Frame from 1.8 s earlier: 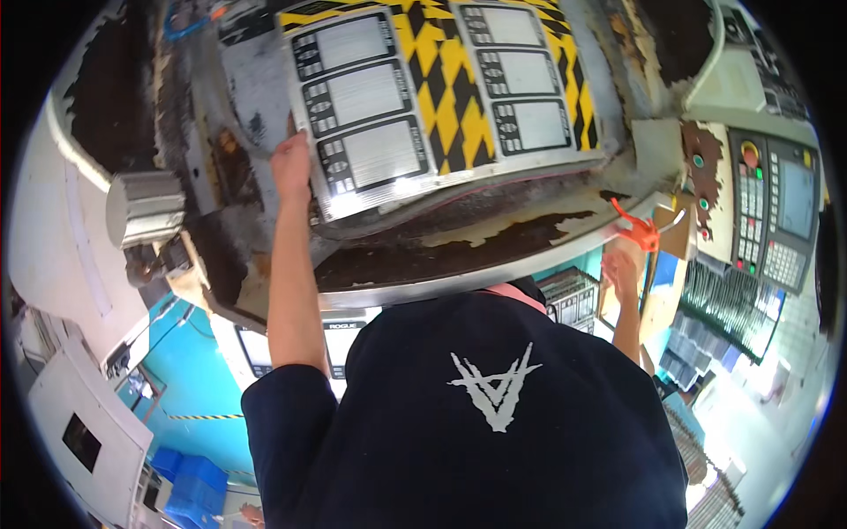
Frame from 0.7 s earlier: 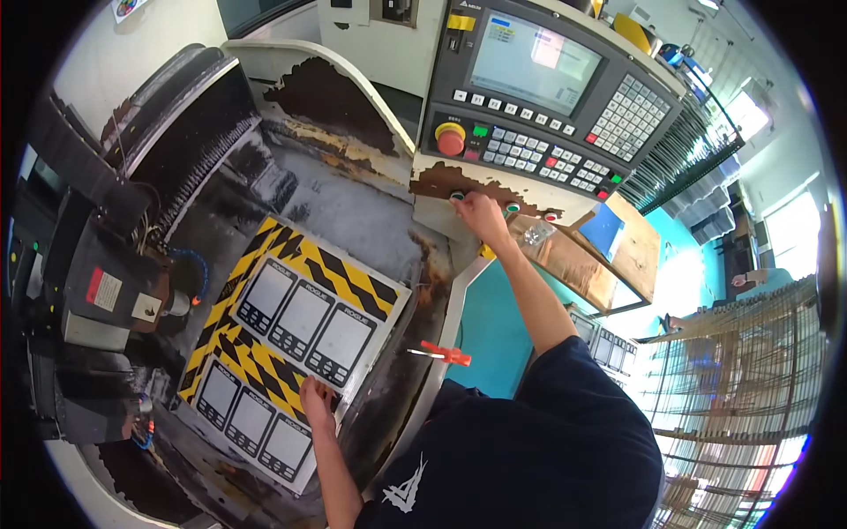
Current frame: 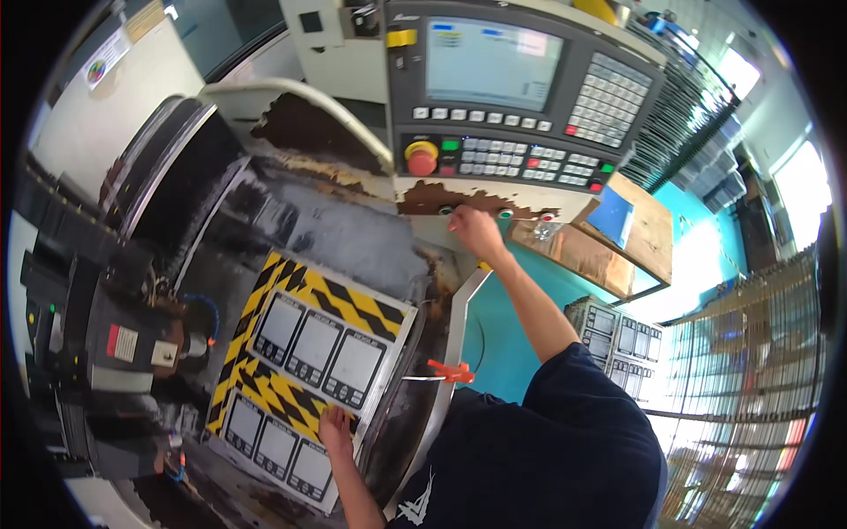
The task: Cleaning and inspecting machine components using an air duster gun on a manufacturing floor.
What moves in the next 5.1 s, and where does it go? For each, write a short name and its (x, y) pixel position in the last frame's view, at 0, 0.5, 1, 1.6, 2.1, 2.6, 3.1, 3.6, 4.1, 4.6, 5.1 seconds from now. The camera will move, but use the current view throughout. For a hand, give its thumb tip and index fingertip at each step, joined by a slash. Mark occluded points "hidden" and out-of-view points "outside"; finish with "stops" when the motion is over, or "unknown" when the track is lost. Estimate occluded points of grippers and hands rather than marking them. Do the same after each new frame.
orange air duster gun: (455, 374) (455, 374) (455, 374) (455, 374) (455, 365) (469, 522) (533, 523) outside (524, 527) (523, 503) (525, 528)
left hand: (322, 410)/(327, 404) (311, 435)/(318, 426) (324, 443)/(331, 435) (347, 462)/(351, 450) outside/(445, 522) outside outside (571, 528)/(559, 510) (583, 527)/(572, 506) (565, 509)/(549, 494) (568, 511)/(554, 493)
right hand: (453, 216)/(457, 222) (588, 197)/(585, 198) (576, 186)/(574, 168) (501, 329)/(484, 317) (458, 340)/(452, 327) (465, 483)/(443, 480) (510, 450)/(498, 471) (493, 464)/(486, 493) (493, 442)/(487, 467) (497, 424)/(493, 442) (505, 453)/(497, 474)

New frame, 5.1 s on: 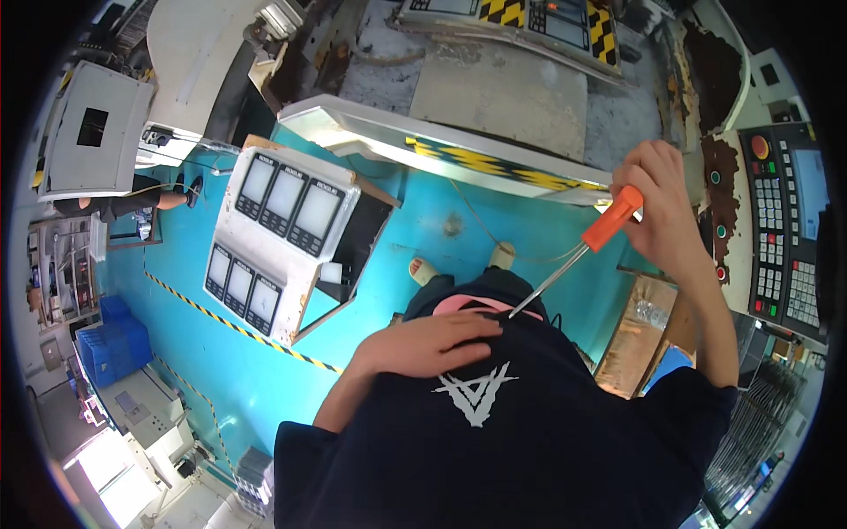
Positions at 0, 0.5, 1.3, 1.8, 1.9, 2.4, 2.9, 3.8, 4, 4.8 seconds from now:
orange air duster gun: (613, 218) (607, 219) (616, 199) (617, 194) (613, 191) (597, 203) (526, 237) (498, 245) (503, 248) (553, 238)
left hand: (484, 353)/(499, 327) (469, 417)/(519, 390) (446, 413)/(511, 387) (436, 412)/(502, 390) (435, 415)/(504, 390) (339, 474)/(458, 481) (354, 474)/(472, 467) (422, 449)/(513, 410) (506, 376)/(538, 353) (401, 496)/(504, 478)
right hand: (622, 208)/(624, 188) (620, 204)/(620, 186) (629, 193)/(630, 175) (630, 193)/(632, 172) (623, 194)/(625, 169) (598, 213)/(611, 189) (521, 255)/(534, 228) (483, 263)/(505, 238) (488, 263)/(505, 237) (535, 249)/(551, 229)

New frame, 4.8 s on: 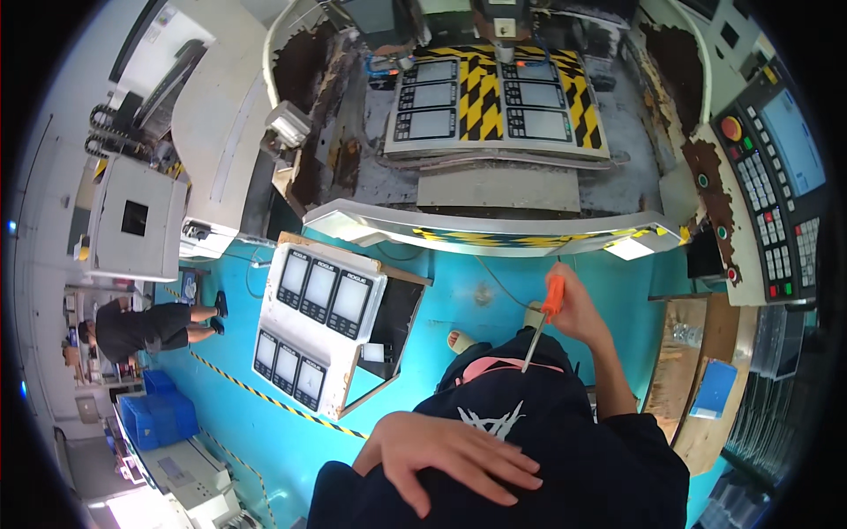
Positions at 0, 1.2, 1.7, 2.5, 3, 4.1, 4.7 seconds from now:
orange air duster gun: (553, 295) (551, 289) (551, 298) (533, 324) (557, 311) (540, 305) (520, 319)
left hand: (412, 513)/(504, 502) (513, 506)/(588, 472) (495, 411)/(520, 384) (551, 454)/(590, 431) (467, 498)/(545, 461) (524, 435)/(562, 402) (534, 458)/(576, 430)
right hand: (539, 308)/(550, 288) (545, 304)/(541, 288) (542, 315)/(541, 298) (529, 343)/(526, 327) (545, 327)/(547, 313) (528, 324)/(524, 306) (512, 338)/(511, 323)

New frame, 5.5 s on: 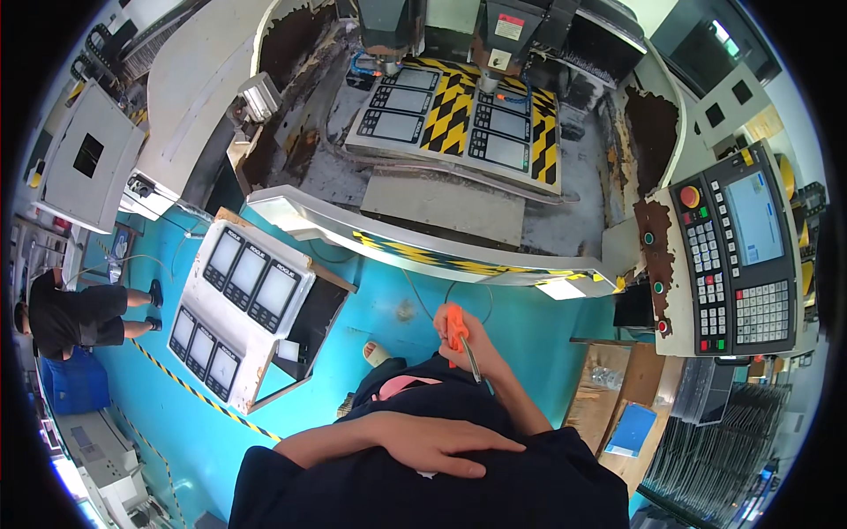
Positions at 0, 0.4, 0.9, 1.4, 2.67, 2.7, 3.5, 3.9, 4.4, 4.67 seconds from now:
orange air duster gun: (455, 327) (457, 324) (458, 334) (455, 338) (448, 340) (449, 340) (468, 330) (502, 344) (523, 369) (533, 376)
left hand: (476, 478)/(521, 448) (450, 500)/(521, 460) outside/(520, 520) (441, 507)/(516, 467) (397, 525)/(503, 480) (384, 527)/(495, 492) (436, 490)/(495, 453) (452, 430)/(462, 410) (446, 400)/(453, 384) (442, 396)/(444, 395)
right hand: (441, 346)/(444, 331) (447, 345)/(452, 332) (448, 354)/(451, 340) (442, 355)/(445, 341) (433, 355)/(438, 342) (434, 354)/(439, 341) (463, 337)/(465, 322) (498, 348)/(499, 337) (512, 378)/(517, 363) (525, 391)/(537, 375)

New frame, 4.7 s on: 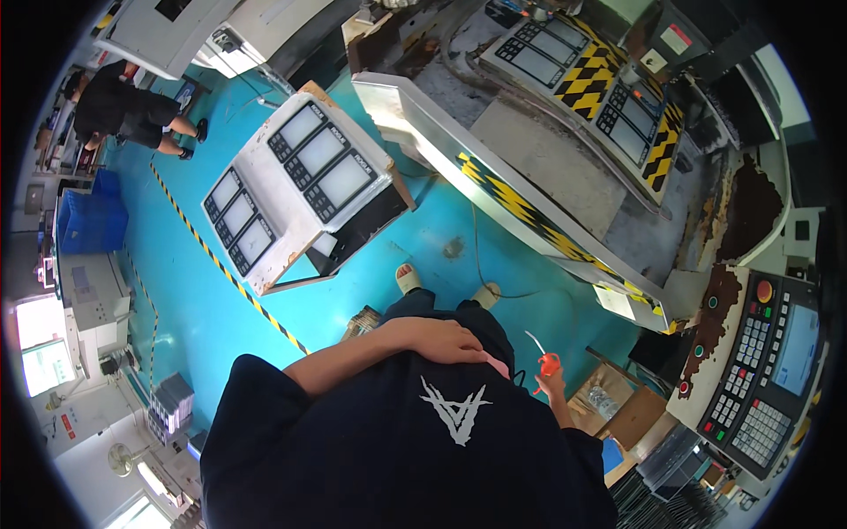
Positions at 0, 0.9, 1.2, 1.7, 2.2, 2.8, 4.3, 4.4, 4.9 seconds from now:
orange air duster gun: (548, 366) (526, 290) (450, 245) (437, 240) (455, 241) (530, 345) (514, 297) (527, 301) (482, 290)
left hand: (483, 357)/(480, 354) (393, 331)/(393, 310) (383, 347)/(401, 321) (391, 345)/(398, 317) (393, 340)/(401, 317) (393, 345)/(400, 318) (399, 344)/(406, 319) (396, 343)/(402, 318) (400, 338)/(409, 314)
right hand: (534, 377)/(551, 367) (514, 300)/(519, 294) (447, 258)/(459, 255) (432, 252)/(446, 246) (451, 253)/(460, 247) (520, 344)/(521, 348) (509, 295)/(519, 302) (520, 302)/(531, 308) (482, 296)/(492, 306)

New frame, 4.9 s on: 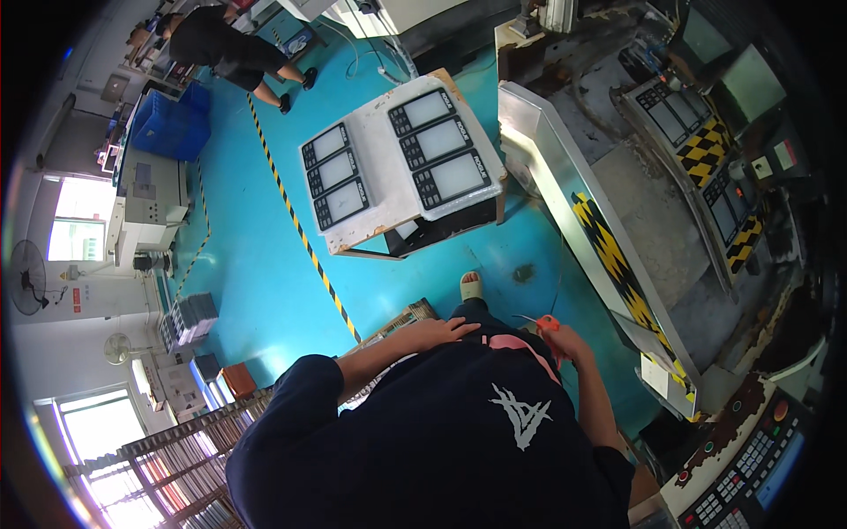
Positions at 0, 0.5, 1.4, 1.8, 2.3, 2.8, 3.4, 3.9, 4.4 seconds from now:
orange air duster gun: (548, 325) (575, 355) (579, 365) (566, 333) (543, 274) (576, 359) (579, 313) (574, 390) (570, 392)
right hand: (547, 331)/(551, 344) (571, 355)/(575, 367) (573, 363)/(579, 376) (562, 344)/(565, 351) (538, 287)/(550, 289) (571, 360)/(577, 375) (567, 319)/(567, 328) (566, 392)/(568, 407) (567, 405)/(568, 406)

